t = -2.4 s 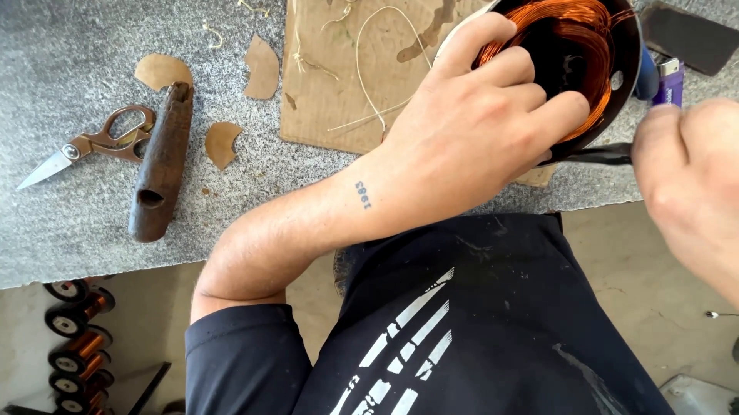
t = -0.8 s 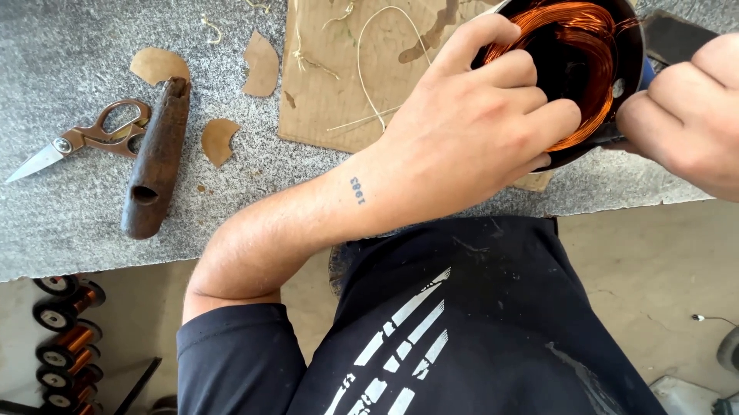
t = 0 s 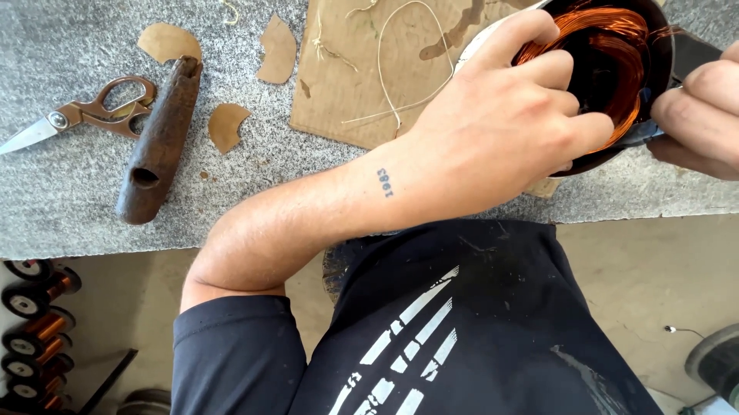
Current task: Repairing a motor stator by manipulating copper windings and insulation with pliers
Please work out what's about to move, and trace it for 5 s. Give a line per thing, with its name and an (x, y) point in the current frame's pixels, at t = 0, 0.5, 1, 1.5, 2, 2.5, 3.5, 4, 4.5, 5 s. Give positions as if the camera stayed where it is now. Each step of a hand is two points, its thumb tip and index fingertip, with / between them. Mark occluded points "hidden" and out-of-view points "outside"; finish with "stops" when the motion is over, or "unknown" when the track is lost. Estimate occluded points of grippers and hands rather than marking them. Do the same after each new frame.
motor stator with copper windings: (577, 76) (576, 73) (568, 81) (568, 81) (589, 85) (614, 82) (554, 77) (594, 66) (594, 66) (608, 71)
needle-nose pliers: (647, 131) (648, 195) (594, 239) (573, 201) (589, 189) (665, 95) (634, 92) (614, 108) (573, 177) (567, 164)
left hand: (560, 87)/(547, 142) (570, 184)/(570, 146) (591, 239)/(629, 243) (270, 76)/(294, 7) outside (541, 127)/(526, 3) unknown
right hand: (651, 125)/(658, 105) (654, 217)/(663, 180) (593, 254)/(573, 211) (566, 214)/(547, 195) (566, 197)/(549, 186) (633, 119)/(607, 115) (611, 108)/(597, 97) (601, 125)/(581, 113) (580, 200)/(586, 179) (629, 187)/(612, 180)

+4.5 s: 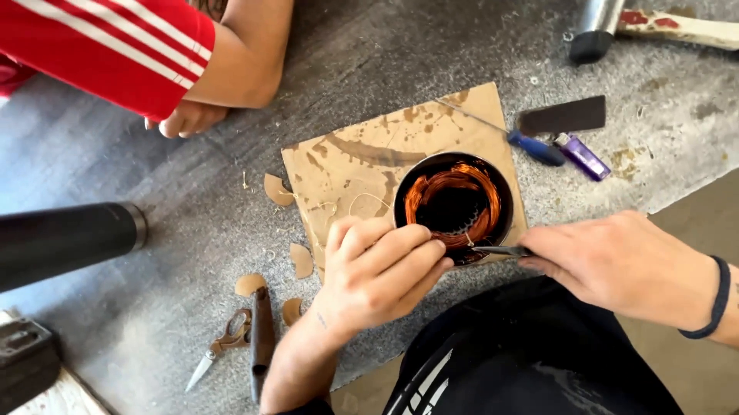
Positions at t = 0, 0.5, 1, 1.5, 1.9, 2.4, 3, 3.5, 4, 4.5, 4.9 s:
needle-nose pliers: (515, 251) (507, 243) (505, 242) (507, 243) (510, 243) (491, 318) (508, 318) (487, 324) (530, 286) (558, 234) (555, 243)
short piece of white binding string: (470, 241) (470, 241) (466, 241) (469, 246) (471, 250) (458, 334) hidden hidden hidden hidden hidden
left hand: (454, 256)/(442, 247) (464, 247)/(462, 240) (459, 248)/(461, 242) (461, 246)/(461, 243) (458, 250)/(464, 248) (457, 251)/(460, 247) (494, 325)/(491, 318) (446, 327)/(439, 326) (329, 220)/(312, 205) (492, 249)/(490, 241) (493, 246)/(488, 252)
right hand: (529, 266)/(527, 247) (560, 239)/(546, 238) (534, 229)/(530, 232) (524, 232)/(521, 225) (523, 239)/(521, 224) (500, 319)/(491, 291) (507, 327)/(488, 304) (481, 334)/(452, 325) (522, 292)/(494, 285) (549, 249)/(530, 236) (549, 240)/(530, 229)

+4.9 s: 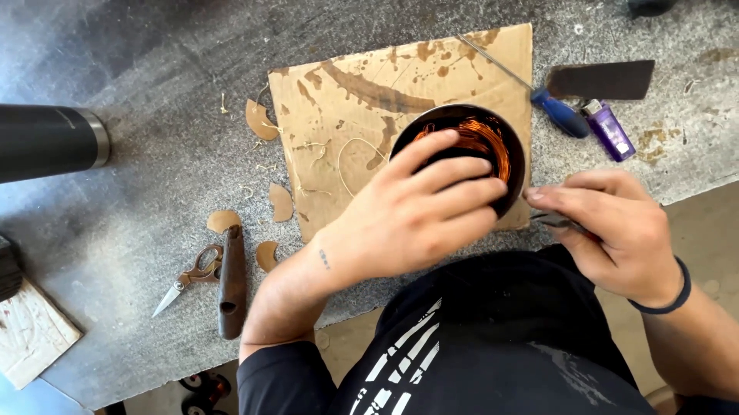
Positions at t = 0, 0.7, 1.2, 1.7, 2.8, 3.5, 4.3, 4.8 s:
needle-nose pliers: (558, 219) (550, 206) (521, 212) (521, 220) (545, 213) (528, 213) (521, 214) (539, 233)
left hand: (492, 213)/(485, 219) (477, 210)/(480, 219) (462, 207)/(464, 222) (471, 195)/(492, 205) (490, 197)/(494, 211) (482, 197)/(486, 205) (467, 188)/(501, 188) (455, 186)/(494, 192)
right hand: (553, 214)/(534, 199) (589, 182)/(556, 172) (558, 185)/(542, 180) (563, 200)/(534, 193) (587, 190)/(560, 185) (581, 191)/(547, 186) (567, 190)/(547, 188) (557, 175)/(561, 198)

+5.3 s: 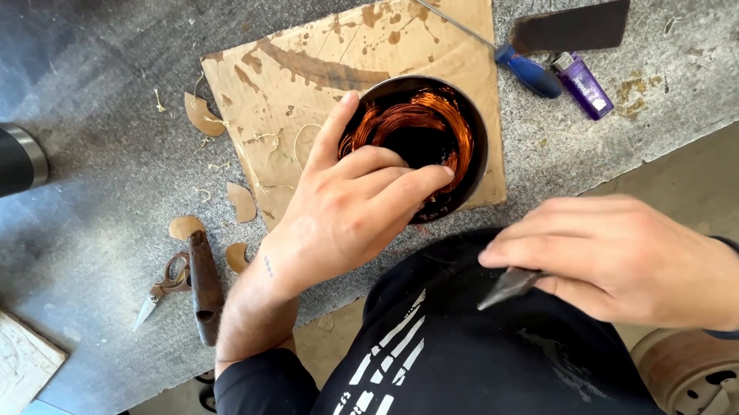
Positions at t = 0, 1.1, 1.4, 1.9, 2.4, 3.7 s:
motor stator with copper windings: (413, 148) (420, 147) (418, 149) (425, 157) (421, 152) (452, 131)
needle-nose pliers: (515, 282) (473, 197) (473, 197) (482, 190) (500, 262) (578, 136)
left hand: (411, 179)/(443, 172) (404, 179)/(440, 189) (410, 183)/(439, 190) (417, 183)/(441, 193) (411, 209)/(443, 189) (184, 193)/(170, 161)
right hand: (527, 265)/(490, 243) (507, 159)/(507, 167) (489, 161)/(507, 172) (490, 159)/(505, 162) (479, 258)/(494, 230) (541, 136)/(547, 118)

